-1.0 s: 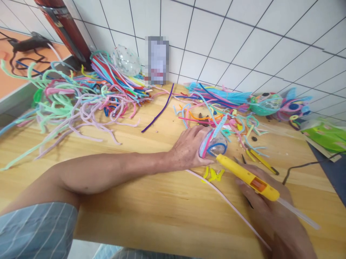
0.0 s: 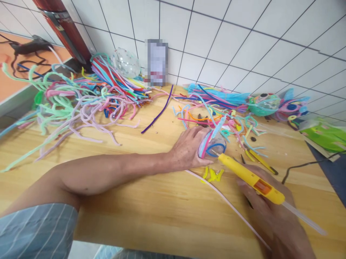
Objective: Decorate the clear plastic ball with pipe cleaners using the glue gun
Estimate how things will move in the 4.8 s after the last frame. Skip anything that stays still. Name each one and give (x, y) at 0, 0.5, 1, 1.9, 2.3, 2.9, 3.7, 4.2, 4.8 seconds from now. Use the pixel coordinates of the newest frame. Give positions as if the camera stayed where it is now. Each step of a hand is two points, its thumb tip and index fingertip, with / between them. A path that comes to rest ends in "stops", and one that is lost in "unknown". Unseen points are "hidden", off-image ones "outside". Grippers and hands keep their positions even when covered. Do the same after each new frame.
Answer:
yellow glue gun: (253, 181) (249, 179) (248, 179) (246, 178) (249, 178) (250, 178) (249, 177) (250, 179) (253, 178)

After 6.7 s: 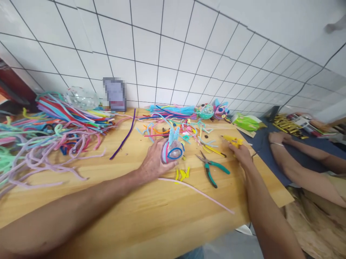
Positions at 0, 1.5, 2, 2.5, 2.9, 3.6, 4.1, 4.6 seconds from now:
long pale pink pipe cleaner: (198, 191) (182, 154) (180, 152) (179, 151) (180, 152) (182, 152) stops
left hand: (175, 162)/(169, 140) (181, 162)/(174, 138) (180, 162)/(175, 139) (181, 163)/(175, 139) (176, 159)/(176, 140) (175, 155)/(176, 140) stops
right hand: (228, 143)/(229, 146) (180, 153)/(180, 155) (178, 152)/(177, 154) (177, 151)/(176, 154) (177, 151)/(176, 153) (177, 151)/(178, 154) (179, 151)/(179, 153) (180, 150)/(181, 152)

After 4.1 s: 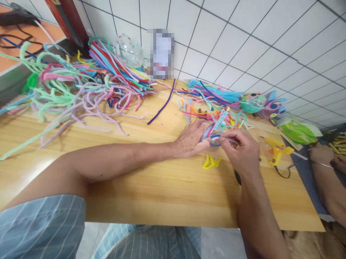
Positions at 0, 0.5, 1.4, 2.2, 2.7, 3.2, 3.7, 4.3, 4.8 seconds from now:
long pale pink pipe cleaner: (228, 140) (229, 140) (231, 140) (227, 141) (225, 141) (224, 142) (224, 143) (223, 144) (222, 149)
left hand: (212, 140)/(216, 124) (214, 140)/(216, 125) (214, 135)/(213, 125) (213, 134)/(209, 124) (214, 135)/(208, 126) (216, 135)/(209, 126) (215, 136)/(209, 125) (212, 136)/(204, 126) (212, 139)/(203, 127)
right hand: (222, 138)/(220, 140) (223, 138)/(222, 140) (223, 138)/(222, 140) (225, 140)/(222, 140) (224, 141)/(217, 140) (224, 142)/(216, 140) (224, 144)/(216, 140) (220, 144)/(215, 139) (217, 143)/(215, 137)

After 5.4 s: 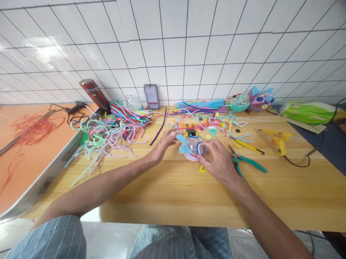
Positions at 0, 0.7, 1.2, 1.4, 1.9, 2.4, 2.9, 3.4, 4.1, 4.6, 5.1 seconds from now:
long pale pink pipe cleaner: (208, 150) (209, 152) (208, 153) (208, 153) (207, 153) (209, 156) (207, 158) (206, 160) (205, 162) (206, 164) (204, 166)
left hand: (176, 132)/(179, 130) (200, 153)/(202, 145) (200, 153)/(202, 145) (200, 153)/(202, 145) (200, 149)/(202, 144) (197, 148)/(200, 145) (196, 148)/(198, 144) (195, 151)/(198, 145) (195, 151)/(197, 145) (193, 150)/(197, 146) (192, 151)/(195, 144)
right hand: (200, 154)/(199, 147) (205, 152)/(199, 148) (207, 151)/(197, 147) (207, 152)/(198, 147) (206, 152)/(197, 148) (207, 153)/(200, 149) (205, 154)/(197, 152) (205, 158)/(196, 153) (204, 158)/(195, 153) (207, 165)/(198, 156) (204, 166)/(195, 156)

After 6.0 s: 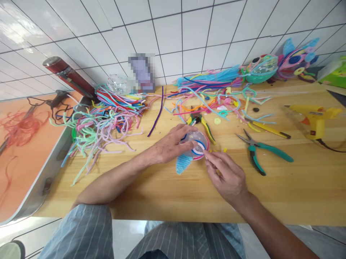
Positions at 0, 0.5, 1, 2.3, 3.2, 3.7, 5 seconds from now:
yellow glue gun: (316, 117) (316, 117) (316, 117) (316, 117) (316, 117) (283, 152) (223, 159)
long pale pink pipe cleaner: (211, 160) (210, 160) (210, 162) (218, 170) (222, 143) (219, 141) (213, 136)
left hand: (196, 143)/(199, 133) (197, 143)/(200, 133) (199, 147)/(201, 129) (199, 151)/(203, 130) (199, 154)/(205, 136) (201, 153)/(209, 139) (200, 148)/(205, 141)
right hand: (209, 160)/(200, 150) (208, 160)/(200, 148) (208, 159)/(201, 146) (220, 169)/(210, 157) (291, 119)/(317, 128) (262, 159)/(269, 153) (226, 161)/(228, 159)

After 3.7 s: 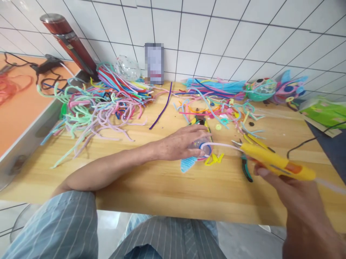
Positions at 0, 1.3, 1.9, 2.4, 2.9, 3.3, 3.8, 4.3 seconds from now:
yellow glue gun: (278, 163) (231, 162) (229, 164) (239, 167) (240, 168) stops
clear plastic ball with pipe cleaner stripes and a blue fin: (202, 147) (202, 147) (202, 147) (207, 152) (210, 153) (211, 154) (212, 154) hidden
left hand: (205, 154)/(213, 142) (204, 149)/(210, 143) (205, 148)/(210, 147) (207, 148)/(216, 147) (206, 150)/(218, 146) stops
right hand: (255, 167)/(260, 163) (227, 164)/(228, 163) (228, 167)/(225, 163) (235, 173)/(239, 168) (235, 172)/(238, 168) stops

